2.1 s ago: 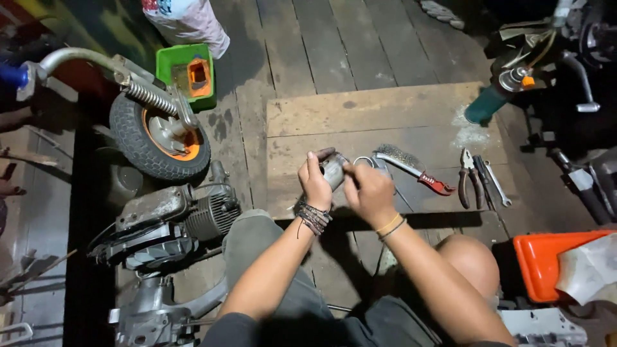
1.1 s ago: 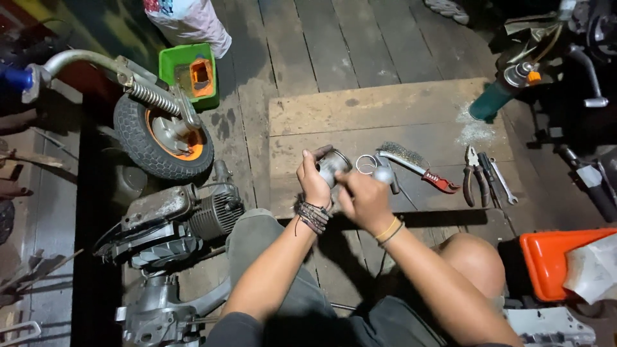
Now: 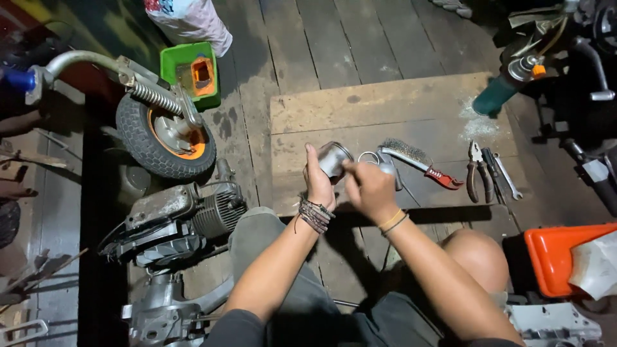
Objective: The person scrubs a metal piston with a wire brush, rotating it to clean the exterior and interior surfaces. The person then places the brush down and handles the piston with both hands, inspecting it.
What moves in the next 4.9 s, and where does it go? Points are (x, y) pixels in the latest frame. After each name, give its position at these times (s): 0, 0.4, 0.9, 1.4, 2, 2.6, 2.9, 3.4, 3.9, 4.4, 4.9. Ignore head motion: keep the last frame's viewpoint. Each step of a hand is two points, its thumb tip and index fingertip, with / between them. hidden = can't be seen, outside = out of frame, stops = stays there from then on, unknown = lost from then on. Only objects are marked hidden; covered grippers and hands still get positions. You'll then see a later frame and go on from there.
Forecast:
small dark piece of sandpaper: hidden hidden (335, 174) (347, 157) (351, 154) (347, 153) (347, 152) (347, 154) (347, 156) (347, 159) (339, 170)
right hand: (350, 172)/(346, 169) (353, 168)/(352, 163) (339, 184)/(338, 180) (352, 171)/(350, 166) (357, 165)/(356, 161) (353, 169)/(352, 163) (356, 168)/(356, 163) (347, 178)/(344, 174) (341, 184)/(339, 180) (354, 170)/(352, 165) (347, 182)/(343, 179)

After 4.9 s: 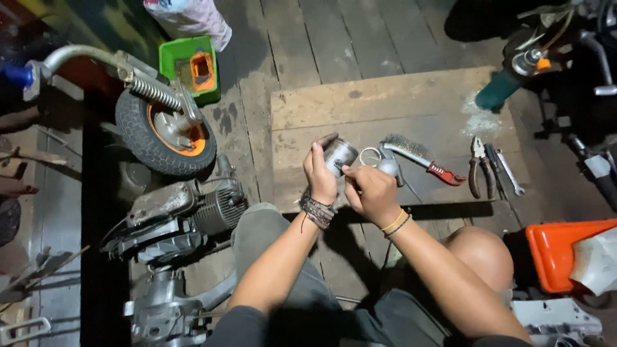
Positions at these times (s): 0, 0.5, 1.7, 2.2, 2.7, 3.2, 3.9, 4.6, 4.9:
small dark piece of sandpaper: (340, 166) hidden hidden (347, 151) (336, 170) (347, 151) hidden hidden hidden
right hand: (349, 177)/(345, 175) (348, 177)/(344, 175) (351, 171)/(349, 166) (357, 165)/(354, 160) (344, 181)/(339, 178) (355, 166)/(354, 161) (348, 171)/(345, 165) (342, 176)/(341, 170) (343, 182)/(341, 177)

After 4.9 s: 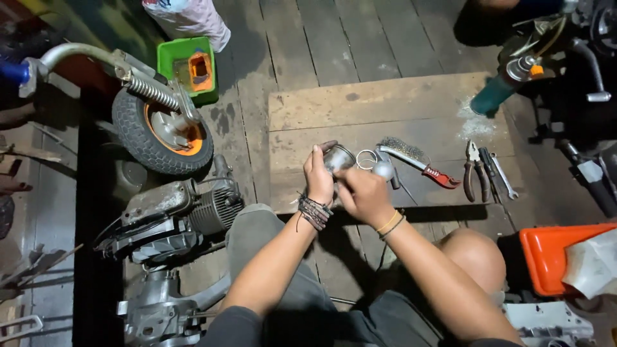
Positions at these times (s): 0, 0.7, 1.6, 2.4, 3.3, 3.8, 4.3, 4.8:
right hand: (340, 183)/(337, 178) (342, 180)/(339, 176) (343, 179)/(343, 175) (340, 180)/(338, 175) (346, 174)/(343, 169) (345, 176)/(342, 170) (347, 174)/(346, 169) (350, 167)/(348, 163)

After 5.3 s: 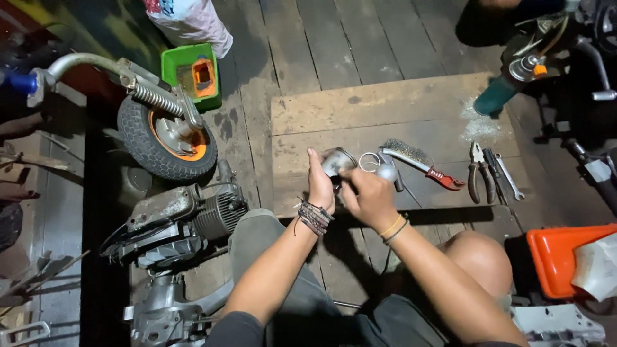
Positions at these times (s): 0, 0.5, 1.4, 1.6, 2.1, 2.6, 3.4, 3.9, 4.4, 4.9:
small dark piece of sandpaper: (345, 157) (346, 156) hidden hidden (356, 153) (360, 151) (367, 147) (366, 161) (381, 154) (390, 148)
left hand: (313, 148)/(335, 151) (318, 147)/(336, 150) (316, 152)/(333, 154) (317, 149)/(337, 149) (305, 145)/(338, 152) (313, 147)/(335, 154) (310, 143)/(345, 156) (320, 141)/(343, 156) (330, 145)/(340, 156) (327, 148)/(336, 157)
right hand: (342, 183)/(341, 178) (351, 171)/(350, 166) (344, 181)/(345, 177) (347, 175)/(347, 170) (364, 166)/(362, 160) (346, 175)/(344, 170) (372, 158)/(373, 148) (367, 165)/(366, 156) (379, 158)/(379, 152) (390, 151)/(392, 145)

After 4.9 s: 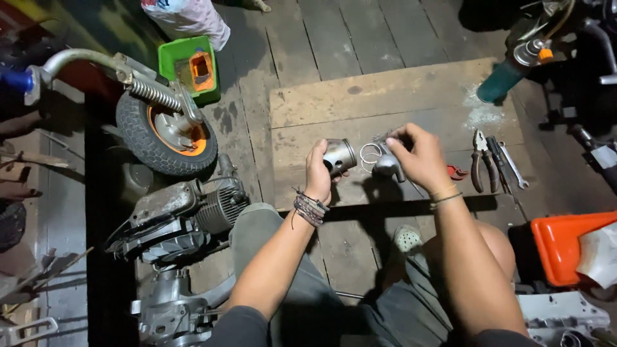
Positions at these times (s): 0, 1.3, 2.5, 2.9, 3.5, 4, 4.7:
silver metal piston: (338, 157) (346, 160) stops
small dark piece of sandpaper: (389, 138) (373, 151) (385, 140) (368, 156) (380, 144) stops
left hand: (326, 139)/(335, 148) (336, 142)/(343, 150) (334, 147)/(342, 145) (335, 147)/(342, 144) (337, 148)/(346, 143) (341, 149)/(349, 144) (340, 152)/(343, 144)
right hand: (389, 141)/(391, 135) (369, 158)/(372, 150) (385, 145)/(387, 140) (373, 156)/(374, 147) (383, 146)/(383, 139) (376, 149)/(375, 149) (378, 148)/(382, 143)

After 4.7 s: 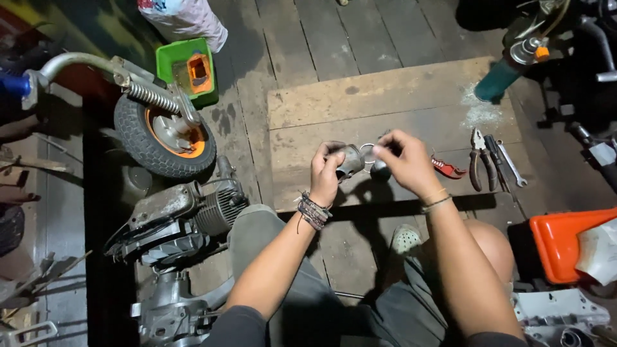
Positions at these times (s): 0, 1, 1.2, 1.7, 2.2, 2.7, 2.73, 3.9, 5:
small dark piece of sandpaper: (378, 145) (383, 140) (380, 142) (390, 136) (386, 137) (387, 137) (392, 136) (384, 142) (371, 146)
left hand: (338, 152)/(341, 144) (346, 154)/(352, 143) (350, 156)/(357, 143) (352, 160)/(354, 144) (355, 159)/(356, 142) (359, 164)/(353, 144) (359, 165)/(354, 144) (356, 165)/(344, 131) (349, 164)/(338, 132)
right hand: (376, 148)/(379, 142) (381, 143)/(386, 137) (378, 146)/(381, 139) (393, 138)/(400, 133) (387, 140)/(392, 137) (392, 140)/(396, 136) (393, 139)/(397, 135) (383, 146)/(388, 141) (363, 156)/(367, 146)

